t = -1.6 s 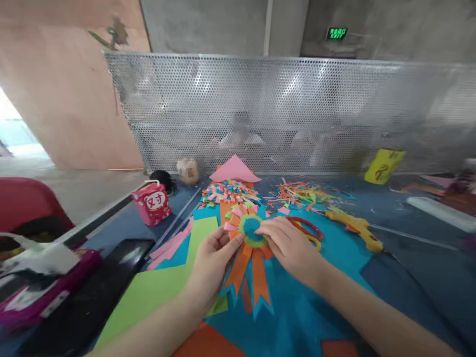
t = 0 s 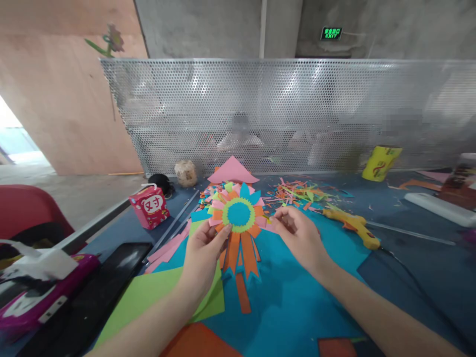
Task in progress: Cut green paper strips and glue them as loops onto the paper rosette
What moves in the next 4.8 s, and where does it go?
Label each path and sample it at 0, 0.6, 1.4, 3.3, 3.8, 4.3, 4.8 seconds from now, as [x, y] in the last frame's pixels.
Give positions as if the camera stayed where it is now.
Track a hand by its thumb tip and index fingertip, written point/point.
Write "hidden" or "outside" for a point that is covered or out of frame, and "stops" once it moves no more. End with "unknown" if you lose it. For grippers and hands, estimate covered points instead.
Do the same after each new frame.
multicolored paper rosette: [239, 220] [244, 225] [241, 224] [243, 239] stops
left hand: [232, 225]/[231, 220] [238, 228]/[232, 229] [234, 225]/[230, 222] [232, 225]/[230, 222] [216, 218]/[217, 216] [218, 219]/[218, 217] [221, 221]/[218, 216]
right hand: [270, 219]/[274, 221] [263, 232]/[261, 231] [286, 201]/[287, 212] [276, 212]/[295, 237] unknown

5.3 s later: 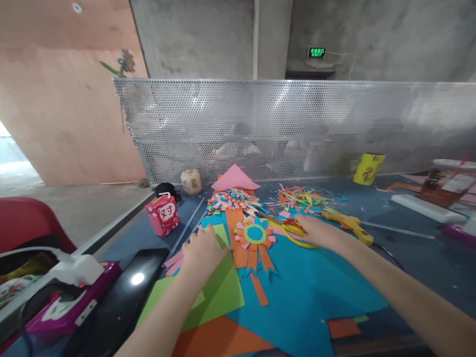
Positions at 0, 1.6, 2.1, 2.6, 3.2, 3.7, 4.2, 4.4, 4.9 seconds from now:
yellow and red scissors: [286, 229] [267, 224] [273, 223] [278, 217] [287, 208] [284, 218] [280, 228] stops
light green paper sheet: [211, 286] [211, 285] [234, 233] [248, 242] [232, 222] [226, 220] [218, 219] stops
left hand: [229, 246]/[212, 234] [224, 236]/[214, 218] [229, 199]/[205, 169] [235, 208]/[230, 204] [227, 208]/[225, 214] [213, 202]/[211, 204] stops
right hand: [295, 235]/[296, 229] [253, 234]/[264, 227] [264, 214]/[264, 223] [263, 221]/[274, 216] [268, 217]/[277, 212] [276, 228]/[287, 226] [276, 239]/[282, 235] stops

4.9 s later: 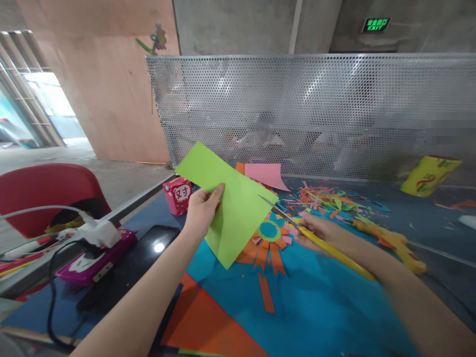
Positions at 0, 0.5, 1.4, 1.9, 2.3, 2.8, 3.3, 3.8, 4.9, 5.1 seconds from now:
light green paper sheet: [231, 207] [232, 208] [233, 209] [235, 210] [236, 211] [237, 213] [239, 215] [240, 219] [246, 227] [246, 227]
left hand: [226, 186]/[226, 190] [227, 185]/[226, 190] [229, 189]/[229, 196] [232, 189]/[229, 198] [232, 190]/[230, 197] [236, 191]/[233, 201] [237, 193]/[235, 201] [240, 195]/[235, 208] [250, 202]/[239, 218] [250, 201]/[242, 217]
right hand: [296, 240]/[304, 237] [294, 238]/[307, 237] [292, 238]/[305, 238] [289, 239]/[307, 238] [288, 238]/[304, 240] [287, 238]/[303, 241] [284, 238]/[298, 240] [283, 236]/[297, 240] [285, 246]/[292, 239] [282, 245]/[292, 240]

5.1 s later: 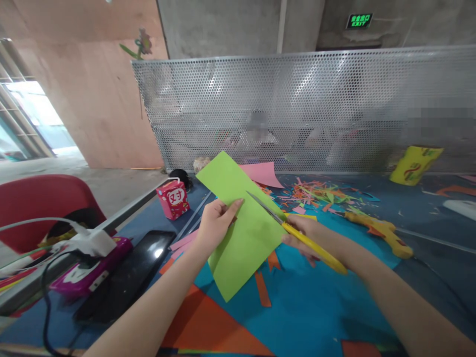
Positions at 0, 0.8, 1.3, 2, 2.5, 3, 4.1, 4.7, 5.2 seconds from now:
yellow and red scissors: [284, 225] [283, 224] [281, 224] [282, 224] [281, 223] [279, 221] [283, 214] [289, 208] [298, 201]
light green paper sheet: [240, 226] [244, 232] [247, 238] [250, 246] [255, 253] [257, 259] [209, 260] [216, 270] [216, 270]
light green paper strip: hidden hidden hidden hidden hidden hidden [260, 216] [259, 227] [269, 226]
left hand: [243, 201]/[235, 217] [246, 205]/[241, 218] [253, 208]/[246, 222] [256, 209]/[250, 221] [263, 217]/[253, 230] [267, 224]/[252, 239] [234, 225]/[221, 233] [234, 229]/[235, 208] [249, 222]/[254, 220]
right hand: [275, 241]/[285, 236] [272, 238]/[279, 232] [272, 235]/[277, 231] [268, 237]/[275, 232] [267, 236]/[281, 233] [266, 234]/[277, 229] [268, 221]/[285, 224] [275, 207]/[283, 212] [285, 199]/[292, 207]

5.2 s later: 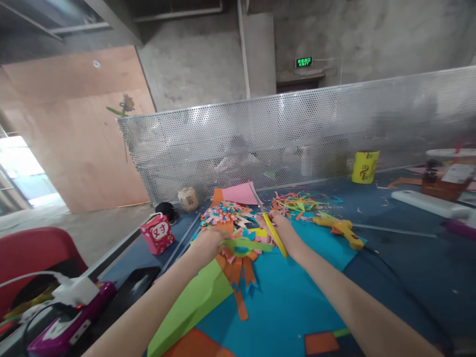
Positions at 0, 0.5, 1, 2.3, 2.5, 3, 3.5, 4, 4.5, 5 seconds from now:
yellow and red scissors: [266, 217] [262, 223] [247, 244] [250, 255] [250, 255] [249, 255] stops
light green paper strip: [245, 244] [215, 221] [221, 238] [194, 223] [195, 223] [197, 224] [198, 224] [201, 225] [196, 224] [205, 225]
left hand: [228, 244]/[232, 241] [221, 222]/[216, 233] [217, 228]/[214, 238] [197, 223]/[195, 234] [197, 223]/[195, 233] [197, 224]/[195, 236] [201, 225]/[199, 236] [196, 223]/[197, 234] [204, 227]/[203, 236] [203, 227]/[202, 234]
right hand: [254, 217]/[263, 223] [244, 229]/[254, 225] [235, 257]/[246, 248] [242, 264]/[254, 258] stops

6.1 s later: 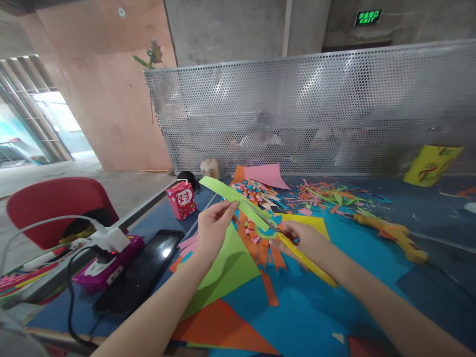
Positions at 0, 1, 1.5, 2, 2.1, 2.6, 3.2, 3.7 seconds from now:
light green paper strip: [236, 197] [239, 201] [245, 206] [239, 200] [237, 199] [237, 199] [240, 202] [244, 204]
left hand: [238, 204]/[239, 210] [245, 208]/[247, 215] [240, 202]/[237, 211] [242, 205]/[241, 213] [241, 204]/[239, 212] [241, 205]/[239, 212] [245, 207]/[244, 216] [248, 209]/[247, 219]

